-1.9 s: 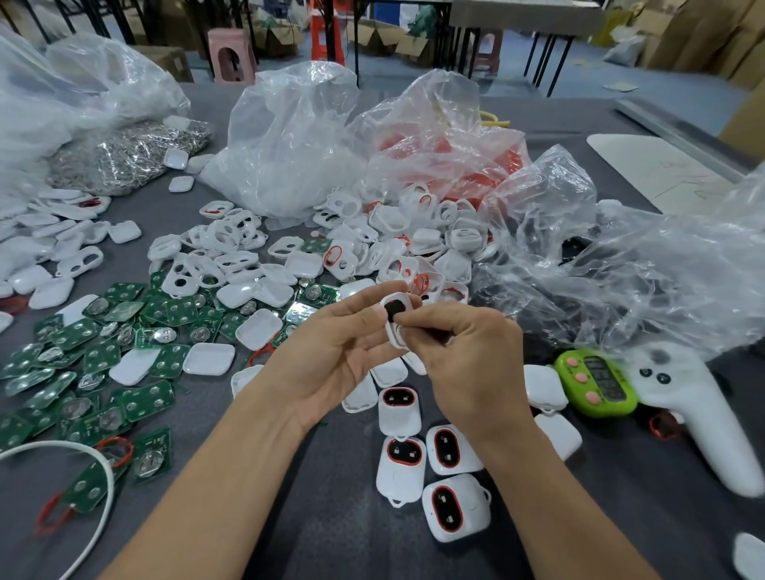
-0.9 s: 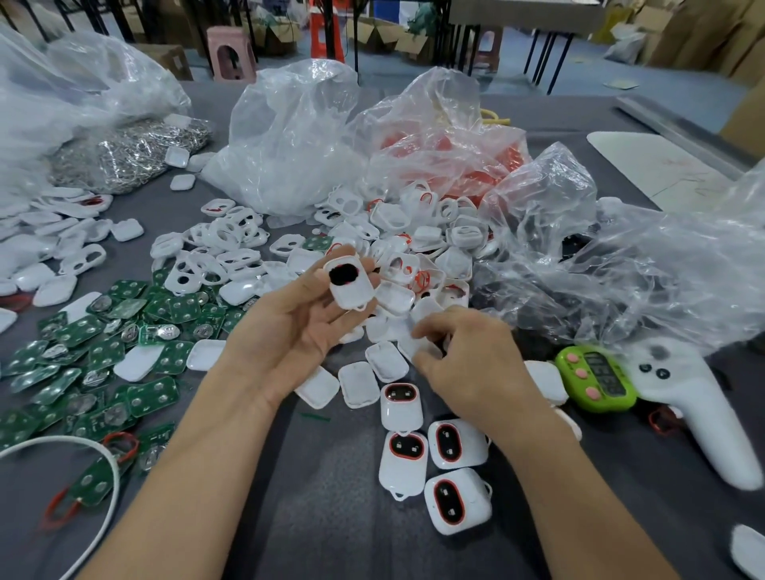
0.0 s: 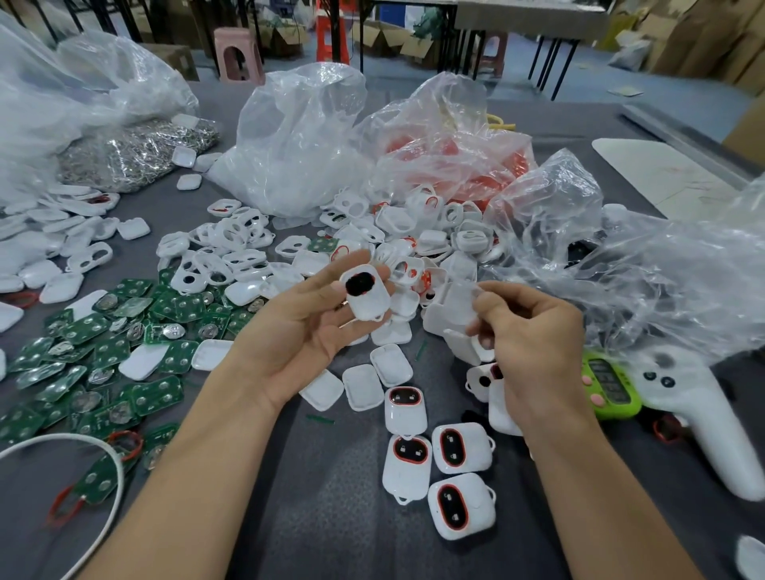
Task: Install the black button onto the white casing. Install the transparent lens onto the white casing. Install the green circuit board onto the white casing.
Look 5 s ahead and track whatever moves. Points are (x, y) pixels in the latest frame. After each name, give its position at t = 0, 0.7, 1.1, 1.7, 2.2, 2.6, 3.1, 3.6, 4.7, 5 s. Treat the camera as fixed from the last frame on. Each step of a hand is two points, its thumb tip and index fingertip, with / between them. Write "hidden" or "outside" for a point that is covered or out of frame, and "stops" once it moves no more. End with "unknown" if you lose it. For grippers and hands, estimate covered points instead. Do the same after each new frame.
white casing with loop: (366, 293) (411, 321) (412, 317) (416, 326) (415, 317) (414, 306) (339, 275) (246, 249) (366, 294) (324, 267)
black oval button: (360, 283) (402, 318) (404, 317) (410, 326) (407, 314) (408, 299) (332, 267) (240, 244) (363, 283) (319, 258)
translucent lens pad: (461, 304) (440, 301) (415, 315) (417, 326) (415, 316) (412, 306) (338, 273) (246, 248) (366, 292) (323, 266)
green circuit board: hidden hidden hidden hidden hidden hidden hidden (301, 330) (397, 292) (423, 304)
left hand: (351, 288)/(370, 260) (402, 343)/(421, 287) (404, 347)/(412, 282) (406, 353)/(422, 294) (400, 349)/(419, 285) (424, 328)/(425, 277) (328, 273)/(349, 254) (228, 248)/(258, 230) (360, 285)/(381, 265) (315, 261)/(337, 244)
right hand: (479, 297)/(473, 292) (441, 308)/(443, 308) (416, 307)/(423, 315) (409, 321)/(425, 331) (427, 312)/(433, 317) (420, 307)/(426, 323) (422, 302)/(423, 315) (316, 308)/(317, 309) (401, 300)/(400, 268) (422, 310)/(404, 295)

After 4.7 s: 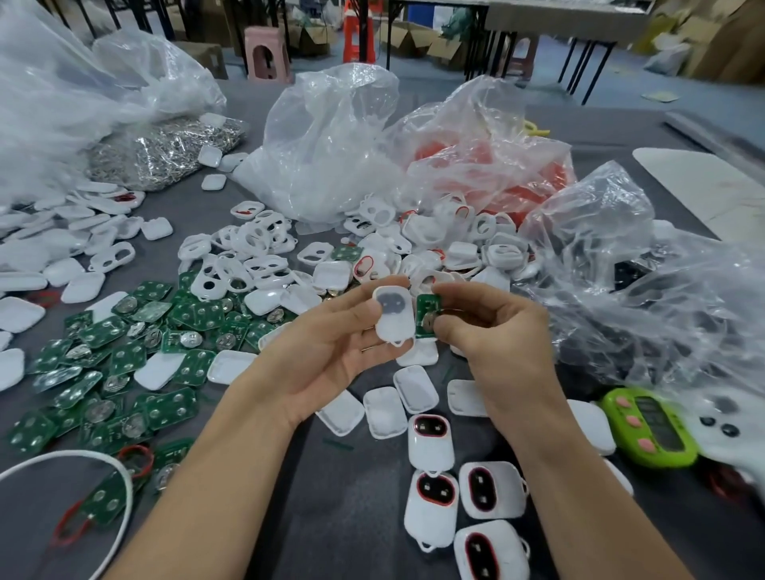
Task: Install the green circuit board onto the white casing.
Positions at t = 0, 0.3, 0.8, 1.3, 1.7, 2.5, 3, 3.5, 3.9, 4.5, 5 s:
white casing with loop: (393, 315) (350, 282) (345, 283) (353, 295) (343, 290) (271, 263) (381, 310) (401, 321) (398, 327) (407, 334) (406, 333)
black oval button: (391, 303) (345, 272) (340, 273) (348, 285) (338, 280) (265, 256) (374, 301) (394, 311) (390, 321) hidden hidden
translucent lens pad: (393, 312) (348, 281) (344, 282) (352, 294) (342, 289) (270, 262) (380, 308) (400, 318) (392, 323) hidden hidden
green circuit board: (427, 313) (454, 326) hidden hidden hidden hidden (418, 312) (441, 302) (417, 315) (408, 331) (410, 334)
left hand: (388, 305)/(410, 283) (340, 275)/(364, 258) (333, 273)/(354, 253) (343, 288)/(366, 267) (331, 282)/(355, 262) (261, 263)/(279, 238) (374, 317)/(388, 277) (398, 335)/(410, 284) (395, 357)/(406, 297) (406, 362)/(418, 309) (402, 337)/(427, 302)
right hand: (430, 322)/(432, 288) (451, 332)/(434, 316) (455, 373)/(436, 364) (463, 374)/(442, 372) (463, 374)/(443, 368) (311, 362)/(322, 358) (418, 313)/(429, 305) (449, 308)/(455, 300) (423, 326)/(435, 325) (419, 326)/(432, 329) (415, 349)/(416, 330)

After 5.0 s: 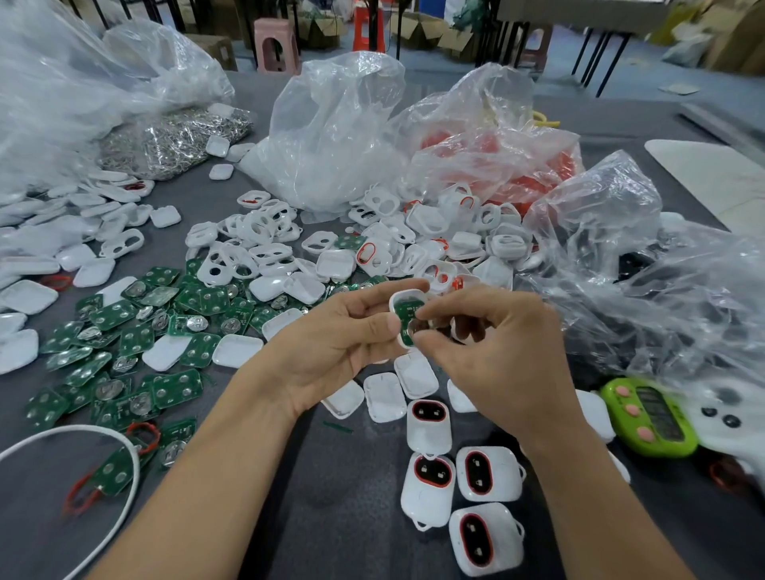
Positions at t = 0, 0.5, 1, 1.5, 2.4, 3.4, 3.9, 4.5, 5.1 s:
white casing with loop: (406, 318) (409, 321) (408, 310) (372, 281) (408, 322) (417, 329) (416, 335) (417, 339) (416, 332)
black oval button: hidden hidden (407, 302) (367, 273) (406, 307) hidden hidden hidden hidden
translucent lens pad: hidden hidden (407, 307) (371, 280) (406, 317) hidden hidden hidden hidden
green circuit board: (409, 318) (412, 316) (392, 348) (407, 384) (433, 308) (419, 324) (417, 330) (417, 338) (416, 327)
left hand: (401, 322)/(427, 288) (414, 326)/(431, 294) (403, 313)/(428, 288) (360, 284)/(379, 254) (407, 304)/(434, 285) (407, 316)/(440, 296) (412, 332)/(439, 306) (414, 333)/(443, 309) (408, 328)/(437, 307)
right hand: (415, 333)/(415, 314) (419, 328)/(422, 318) (410, 337)/(410, 320) (404, 350)/(405, 345) (448, 290)/(449, 288) (428, 309)/(427, 292) (422, 308)/(446, 309) (422, 314)/(420, 311) (414, 319)/(412, 304)

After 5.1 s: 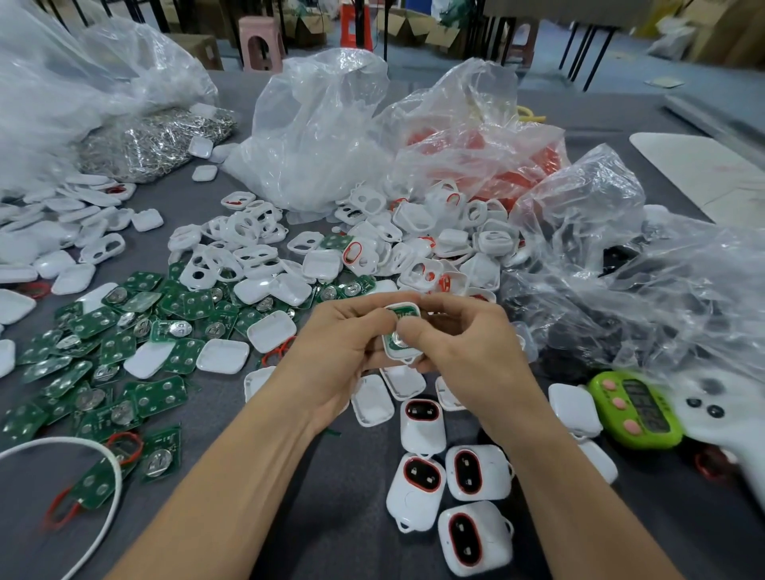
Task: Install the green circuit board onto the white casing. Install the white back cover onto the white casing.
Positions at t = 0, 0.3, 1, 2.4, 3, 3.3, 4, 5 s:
white casing with loop: (403, 332) (407, 335) (369, 312) (375, 308) (386, 317) (385, 317) (396, 328) (404, 323)
green circuit board: (403, 328) (406, 331) (367, 309) (374, 306) (385, 314) (383, 315) hidden hidden
white back cover: hidden hidden hidden (438, 304) (444, 302) (440, 306) (397, 326) (404, 322)
left hand: (395, 329)/(423, 306) (402, 329)/(430, 310) (353, 298)/(376, 288) (360, 298)/(384, 282) (381, 309)/(401, 291) (382, 313)/(401, 294) (379, 302)/(408, 296) (403, 324)/(420, 292)
right hand: (401, 320)/(397, 305) (401, 341)/(400, 312) (484, 287)/(472, 282) (447, 295)/(433, 295) (441, 296)/(432, 277) (442, 294)/(431, 270) (388, 307)/(387, 285) (393, 305)/(400, 278)

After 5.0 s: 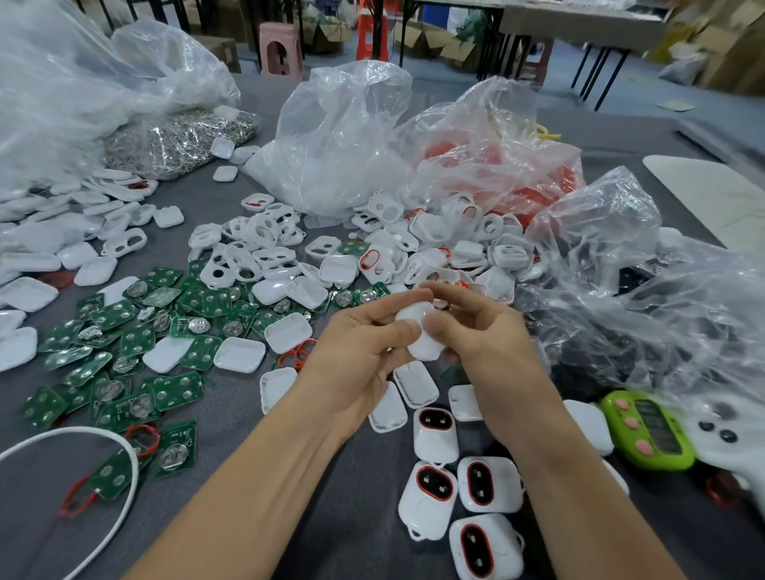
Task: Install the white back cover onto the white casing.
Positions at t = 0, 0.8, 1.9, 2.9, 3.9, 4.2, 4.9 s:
white casing with loop: (421, 331) (426, 322) (435, 330) (431, 330) (417, 325) (414, 333) (439, 393)
black oval button: hidden hidden (436, 316) (433, 328) (412, 323) (417, 343) (431, 394)
left hand: (419, 332)/(438, 301) (418, 321)/(432, 297) (424, 319)/(434, 292) (430, 340)/(449, 299) (429, 324)/(428, 301) (424, 319)/(427, 312) (399, 297)/(412, 315)
right hand: (412, 313)/(419, 287) (417, 341)/(428, 307) (434, 327)/(418, 313) (429, 369)/(409, 330) (423, 340)/(425, 324) (421, 342)/(425, 335) (447, 391)/(444, 384)

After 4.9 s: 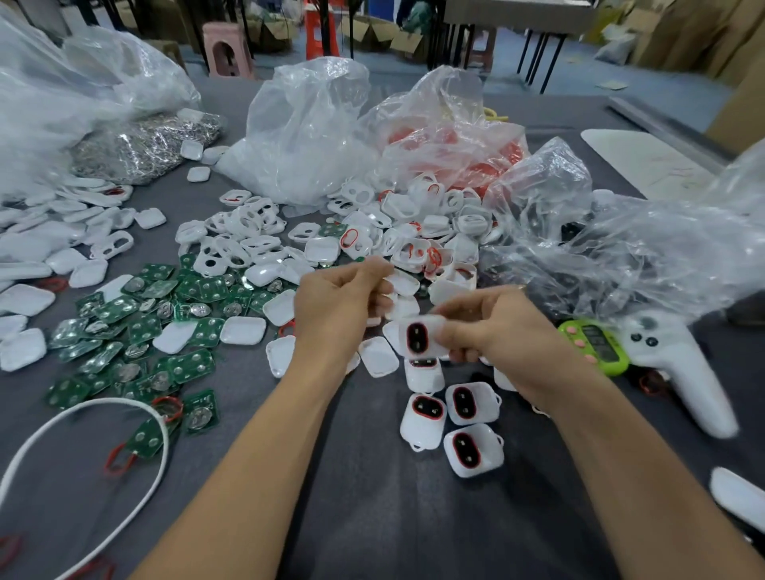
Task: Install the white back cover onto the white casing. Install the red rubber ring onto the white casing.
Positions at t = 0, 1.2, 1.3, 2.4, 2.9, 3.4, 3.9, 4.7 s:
white casing with loop: (424, 336) (422, 383) stops
black oval button: (417, 337) (412, 379) stops
empty white casing with holes: hidden (292, 265) (296, 266) (341, 272) (317, 264) (321, 263) (362, 275) (372, 273)
red rubber ring: hidden hidden hidden hidden hidden (436, 255) (400, 276) (410, 250)
left hand: (382, 260)/(395, 272) (293, 280)/(270, 245) (309, 281)/(291, 247) (353, 269)/(357, 260) (317, 258)/(316, 255) (320, 251)/(343, 248) (389, 293)/(384, 254) (378, 293)/(391, 254)
right hand: (430, 332)/(427, 326) (322, 258)/(294, 235) (340, 255)/(310, 224) (388, 244)/(380, 259) (469, 239)/(452, 230) (437, 243)/(428, 233) (397, 282)/(398, 262) (400, 261)/(405, 258)

